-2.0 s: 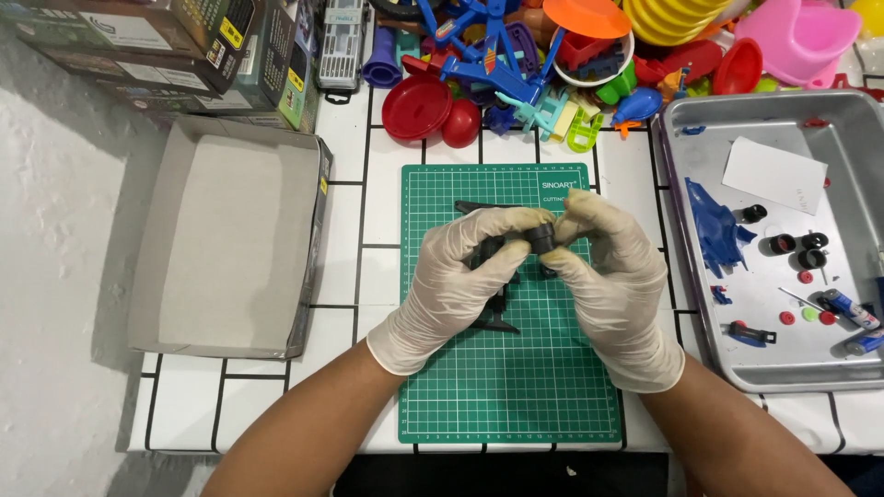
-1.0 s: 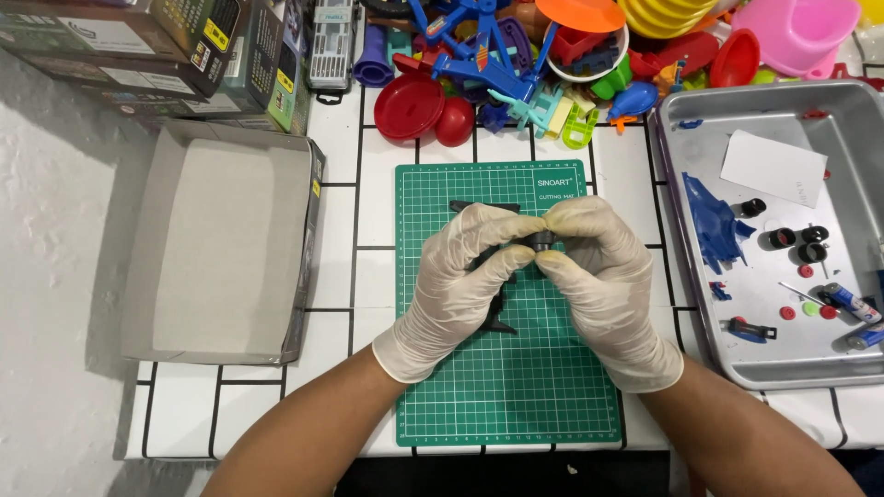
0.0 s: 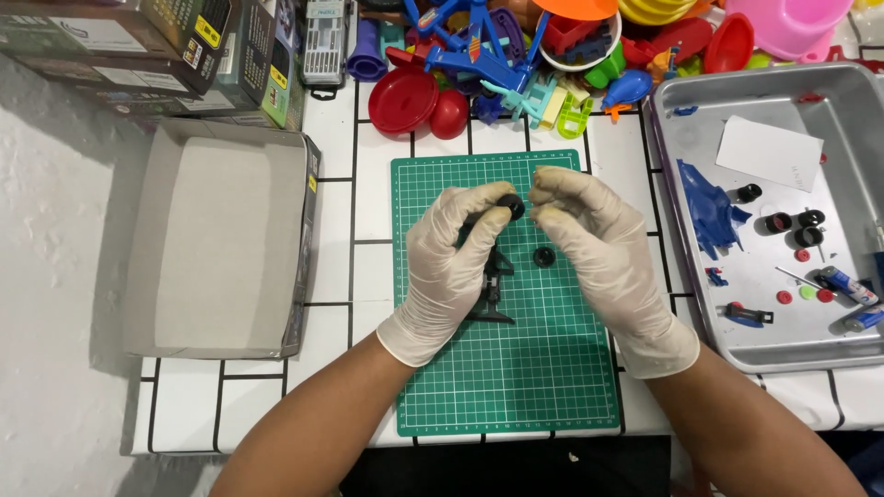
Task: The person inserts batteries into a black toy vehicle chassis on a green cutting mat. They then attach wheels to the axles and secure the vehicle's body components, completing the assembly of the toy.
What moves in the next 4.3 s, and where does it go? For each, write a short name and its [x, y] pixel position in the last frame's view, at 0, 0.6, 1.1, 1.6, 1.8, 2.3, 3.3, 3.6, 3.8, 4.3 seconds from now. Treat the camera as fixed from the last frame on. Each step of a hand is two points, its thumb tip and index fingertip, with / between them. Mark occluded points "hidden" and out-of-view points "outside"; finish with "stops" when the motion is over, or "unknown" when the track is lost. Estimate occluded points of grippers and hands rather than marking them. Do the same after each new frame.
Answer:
black toy wheel: [510, 207] [550, 212] [540, 225] stops
black toy wheel with tire: [778, 222] [778, 222] [778, 222] [778, 222] [778, 222] [728, 212] [580, 181] [531, 197] [524, 207] [532, 210]
black wheel rim: [747, 193] [747, 193] [747, 193] [747, 193] [747, 193] [693, 189] [545, 177] [513, 188] [515, 203] [528, 209]
left hand: [507, 210]/[506, 185] [490, 208]/[490, 168] [498, 213]/[508, 191] [652, 250]/[661, 231] [738, 222]/[751, 212] [734, 176]/[741, 178] [541, 185]/[547, 165] [513, 193]/[512, 179] [513, 204]/[512, 191] [516, 208]/[525, 196]
right hand: [532, 214]/[534, 180] [544, 221]/[546, 204] [548, 237]/[542, 220] [752, 236]/[743, 218] [811, 236]/[800, 217] [783, 229]/[767, 205] [578, 195]/[585, 153] [520, 215]/[537, 180] [514, 224]/[531, 190] [524, 221]/[546, 193]

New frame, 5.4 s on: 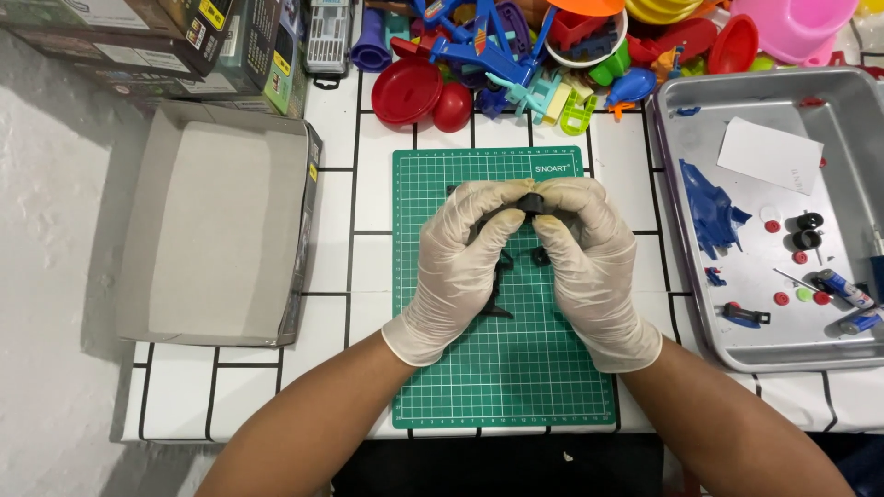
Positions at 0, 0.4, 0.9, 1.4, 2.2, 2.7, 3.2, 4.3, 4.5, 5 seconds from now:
black toy wheel with tire: [530, 204] [527, 206] [518, 200] [552, 187] [556, 215] [561, 216] [566, 217] [566, 217] [566, 217] hidden
black toy wheel with tire: [805, 240] [805, 240] [805, 240] [805, 240] [805, 240] [805, 240] hidden hidden [807, 179] [528, 170]
black wheel rim: [809, 221] [809, 221] [809, 221] [809, 221] [809, 221] [809, 221] hidden [833, 203] [782, 161] [496, 167]
left hand: [521, 213]/[521, 189] [521, 207]/[525, 193] [511, 194]/[510, 176] [514, 197]/[512, 173] [494, 194]/[514, 172] [531, 213]/[536, 203] [717, 273]/[709, 258] [798, 189]/[822, 191] [769, 176]/[802, 146] [496, 171]/[490, 131]
right hand: [536, 213]/[536, 197] [533, 209]/[531, 203] [558, 188]/[545, 179] [545, 194]/[553, 176] [570, 196]/[563, 187] [589, 191]/[579, 188] [801, 242]/[808, 230] [848, 227]/[845, 186] [802, 201]/[811, 150] [524, 181]/[527, 131]

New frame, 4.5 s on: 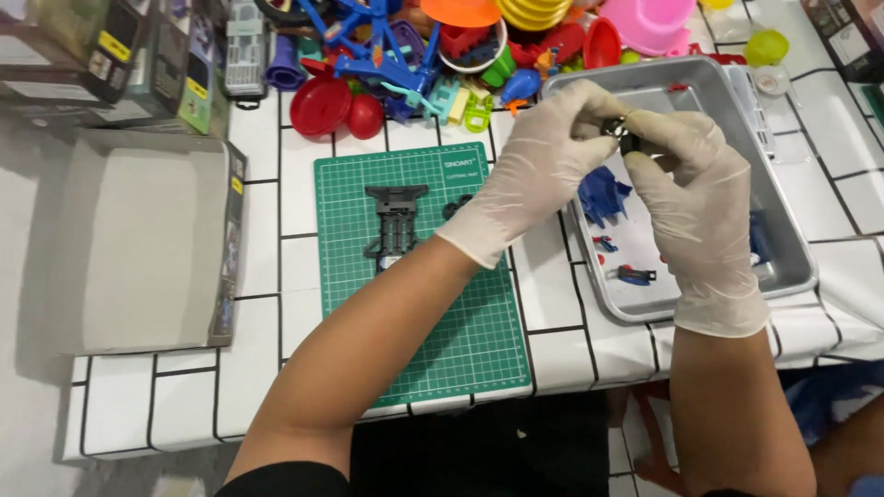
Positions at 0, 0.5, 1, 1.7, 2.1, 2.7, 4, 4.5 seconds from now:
black toy wheel with tire: [630, 142] [399, 156] [398, 182] [388, 186] [398, 178] [398, 184] [387, 182] [365, 174]
black wheel rim: [613, 130] [379, 157] [383, 179] [383, 184] hidden hidden hidden hidden
left hand: [608, 144]/[624, 116] [381, 160]/[374, 127] [385, 183]/[382, 165] [387, 189]/[377, 183] [386, 189]/[385, 169] [393, 198]/[393, 170] [387, 182]/[390, 171] [374, 178]/[370, 155]
right hand: [630, 161]/[624, 117] [400, 165]/[398, 122] [401, 195]/[409, 166] [396, 200]/[403, 173] [402, 196]/[416, 161] [403, 197]/[418, 178] [413, 195]/[410, 196] [421, 175]/[407, 168]

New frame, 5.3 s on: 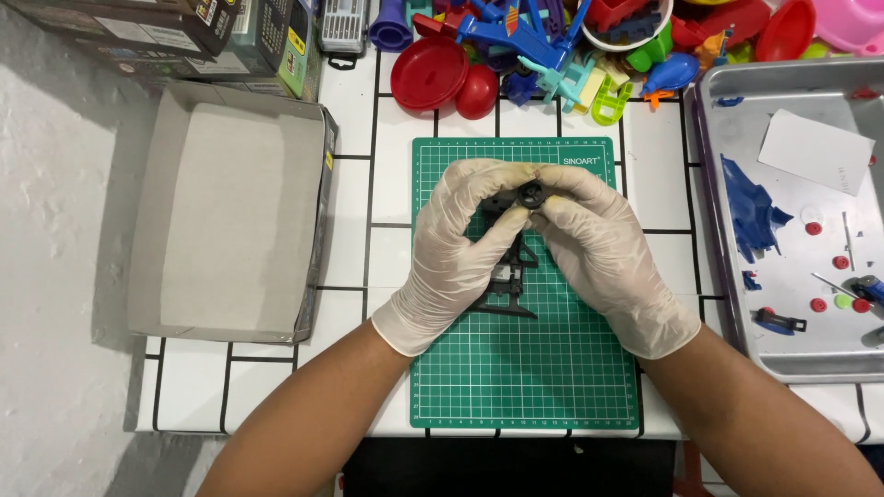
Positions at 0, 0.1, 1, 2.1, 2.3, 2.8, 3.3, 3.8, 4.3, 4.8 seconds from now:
black toy wheel: [567, 255] [567, 255] [567, 255] [567, 255] [567, 255] [567, 255] [595, 177] [583, 193] stops
black toy wheel with tire: [532, 193] [533, 194] [529, 197] [586, 178] [567, 195] stops
left hand: [527, 203]/[523, 169] [528, 203]/[524, 170] [525, 201]/[527, 178] [496, 182]/[499, 150] [499, 182]/[504, 155] [501, 182]/[510, 160] [502, 181]/[513, 168] [502, 180]/[514, 166] [503, 180]/[514, 166] [512, 187]/[522, 172]
right hand: [546, 204]/[540, 175] [545, 203]/[540, 174] [537, 210]/[539, 185] [594, 165]/[583, 158] [574, 178]/[568, 175] [572, 271]/[571, 244] [603, 177]/[600, 160] [607, 183]/[591, 173] [579, 220]/[577, 212] [594, 191]/[586, 173]

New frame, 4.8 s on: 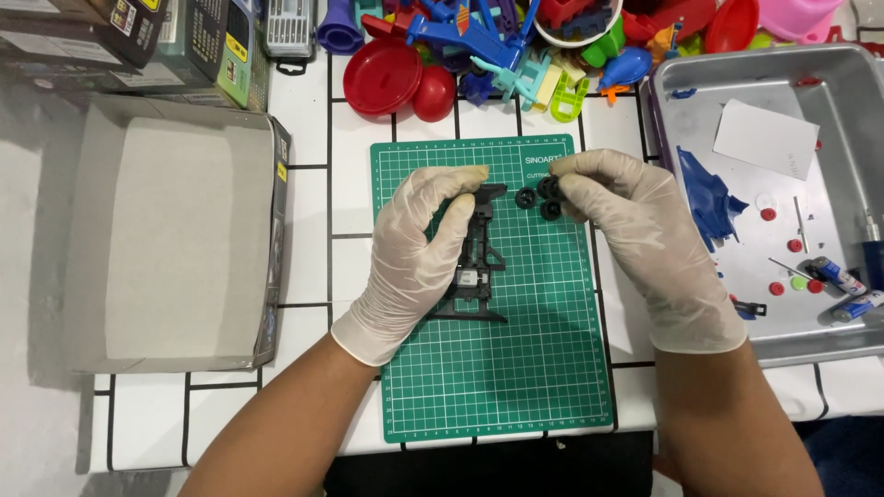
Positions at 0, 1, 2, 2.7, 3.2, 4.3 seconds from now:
left hand: [471, 194]/[480, 178] [458, 186]/[473, 175] [454, 183]/[467, 171] [460, 185]/[473, 170] [464, 190]/[475, 169] [477, 192]/[476, 165]
right hand: [556, 192]/[547, 174] [541, 232]/[526, 185] [560, 230]/[521, 181] [543, 236]/[522, 186] outside outside/[878, 278]

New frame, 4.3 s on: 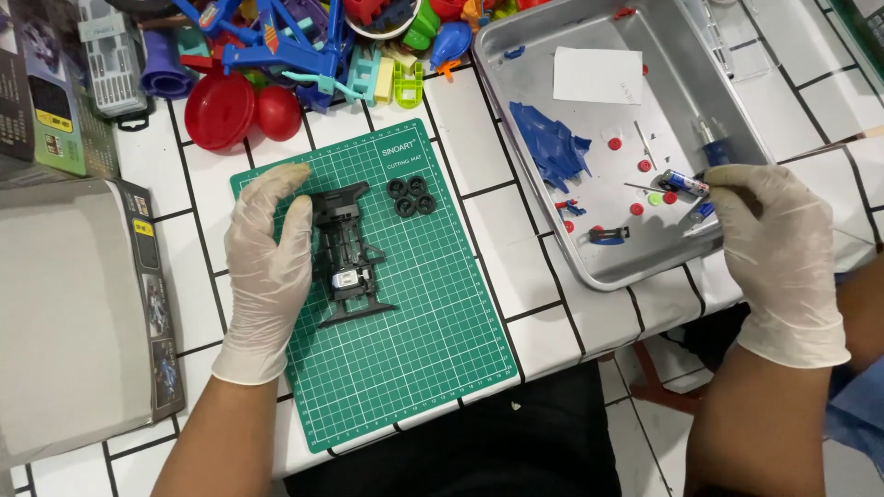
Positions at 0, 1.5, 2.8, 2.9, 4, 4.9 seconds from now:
black toy wheel: [406, 207] [406, 207] hidden hidden [321, 199] [334, 206]
thin metal axle: [642, 188] hidden hidden hidden [350, 211] [357, 209]
left hand: [305, 198]/[304, 173] [276, 208]/[288, 185] [410, 221]/[401, 202] [410, 218]/[402, 201] [311, 200]/[320, 182] [324, 207]/[330, 199]
right hand: [719, 192]/[708, 176] [645, 188]/[647, 200] [409, 157]/[396, 144] [408, 158]/[394, 143] [363, 221]/[357, 214] [369, 218]/[362, 219]

